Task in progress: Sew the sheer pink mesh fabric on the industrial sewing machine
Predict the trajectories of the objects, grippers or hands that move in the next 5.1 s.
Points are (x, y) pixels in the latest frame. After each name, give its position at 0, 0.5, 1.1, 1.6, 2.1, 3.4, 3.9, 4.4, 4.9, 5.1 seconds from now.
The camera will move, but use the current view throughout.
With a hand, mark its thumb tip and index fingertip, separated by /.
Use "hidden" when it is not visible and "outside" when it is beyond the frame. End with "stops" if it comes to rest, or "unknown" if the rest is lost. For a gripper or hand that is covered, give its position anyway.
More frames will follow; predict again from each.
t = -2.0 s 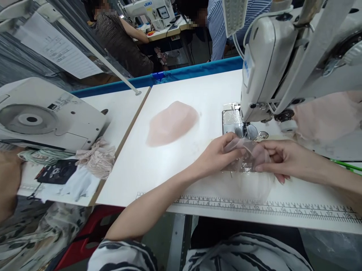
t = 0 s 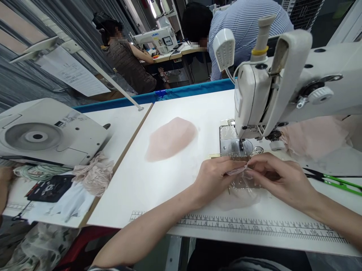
sheer pink mesh piece: (240, 186) (241, 187) (240, 187) (241, 186) (242, 192) (241, 175) (242, 174) stops
left hand: (244, 171)/(246, 167) (245, 172)/(246, 167) (245, 173)/(244, 168) (249, 177)/(252, 172) (243, 176)/(240, 174) (240, 164)/(244, 157) (239, 164)/(245, 156) (241, 164)/(245, 156) (241, 163)/(245, 155) (242, 161)/(245, 152)
right hand: (251, 173)/(247, 168) (251, 173)/(248, 170) (252, 175)/(246, 172) (263, 186)/(248, 189) (249, 172)/(247, 176) (253, 163)/(249, 156) (253, 163)/(249, 155) stops

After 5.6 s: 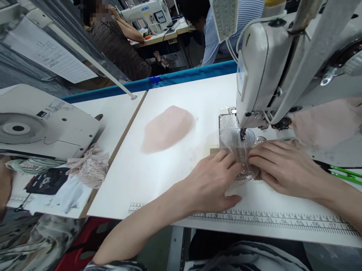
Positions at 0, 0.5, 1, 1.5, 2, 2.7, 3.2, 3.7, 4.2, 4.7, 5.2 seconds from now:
sheer pink mesh piece: (240, 157) (241, 155) (243, 148) (241, 152) (242, 150) (239, 144) (236, 142) (237, 140) (235, 136) (233, 135) (240, 149)
left hand: (241, 190)/(237, 177) (237, 156)/(241, 151) (244, 155)/(229, 165) (247, 174)/(247, 168) (242, 174)/(248, 163) (238, 152)/(245, 143) (238, 161)/(245, 152) (236, 158)/(245, 149) (236, 152)/(244, 145) (236, 152)/(242, 143) (239, 154)/(235, 151)
right hand: (262, 165)/(250, 163) (259, 157)/(253, 162) (262, 147)/(256, 149) (260, 163)/(254, 165) (260, 161)/(253, 164) (255, 145)/(247, 142) (255, 152)/(247, 152) (255, 151)/(246, 151) (254, 147)/(247, 147) (255, 146)/(247, 143) (257, 153)/(244, 153)

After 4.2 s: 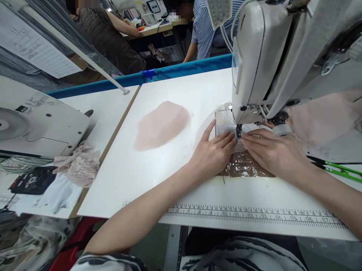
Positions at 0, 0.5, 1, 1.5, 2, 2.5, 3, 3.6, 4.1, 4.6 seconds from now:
sheer pink mesh piece: (231, 132) (229, 131) (235, 146) (236, 148) (238, 149) (238, 149) (239, 148) (239, 144) (240, 144) (240, 148)
left hand: (231, 149)/(239, 142) (232, 149)/(238, 140) (234, 151)/(230, 147) (226, 146)/(237, 141) (228, 152)/(239, 142) (229, 152)/(239, 142) (229, 150)/(238, 141) (234, 150)/(239, 144) (238, 146)/(240, 146) (234, 157)/(241, 149)
right hand: (250, 144)/(243, 144) (251, 143)/(243, 139) (253, 150)/(240, 150) (243, 156)/(246, 156) (248, 147)/(244, 131) (247, 146)/(244, 131) (245, 159)/(243, 144) (259, 151)/(244, 154) (248, 151)/(243, 147) (250, 159)/(244, 160)

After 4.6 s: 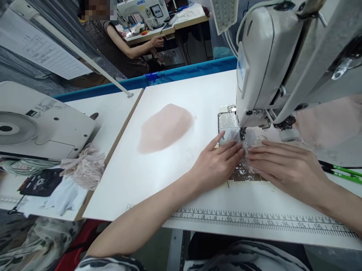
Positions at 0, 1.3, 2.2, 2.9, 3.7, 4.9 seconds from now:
sheer pink mesh piece: (244, 151) (242, 148) (242, 145) (242, 139) (244, 139) (233, 174)
left hand: (238, 160)/(246, 152) (240, 160)/(243, 151) (242, 156)/(242, 144) (241, 149)/(239, 137) (240, 149)/(239, 137) (224, 148)/(217, 157)
right hand: (256, 163)/(249, 163) (256, 158)/(247, 157) (252, 157)/(246, 150) (253, 152)/(246, 144) (264, 146)/(250, 140) (259, 175)/(244, 175)

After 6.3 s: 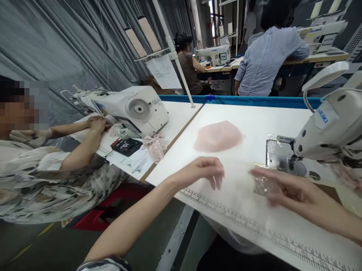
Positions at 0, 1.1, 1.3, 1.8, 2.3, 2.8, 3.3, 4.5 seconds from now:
sheer pink mesh piece: (238, 179) (218, 127) (217, 129) (222, 134) (220, 134) (216, 135) (226, 133) (226, 133)
left hand: (225, 168)/(222, 177) (205, 115)/(210, 118) (206, 120)/(209, 122) (227, 144)/(222, 124) (220, 140)/(212, 129) (218, 151)/(205, 130) (216, 141)/(212, 121) outside
right hand: (267, 194)/(252, 170) (233, 117)/(226, 108) (235, 122)/(227, 113) (232, 127)/(229, 118) (228, 122)/(226, 118) (237, 136)/(234, 129) outside unknown

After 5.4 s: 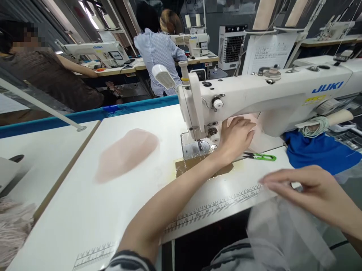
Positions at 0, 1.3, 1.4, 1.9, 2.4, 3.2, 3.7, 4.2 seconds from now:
sheer pink mesh piece: (283, 226) (205, 187) (205, 188) (203, 189) (204, 188) (207, 196) (203, 198) (204, 188)
left hand: (252, 131)/(256, 129) (209, 166)/(201, 169) (207, 168)/(201, 168) (200, 166)/(200, 171) (201, 167)/(200, 171) (206, 172)/(207, 173) (208, 176)/(204, 183) (201, 169)/(203, 167)
right hand: (268, 186)/(264, 189) (202, 163)/(207, 166) (204, 163)/(207, 166) (207, 164)/(204, 163) (207, 165)/(204, 166) (218, 177)/(204, 178) (208, 171)/(207, 175) (205, 159)/(206, 163)

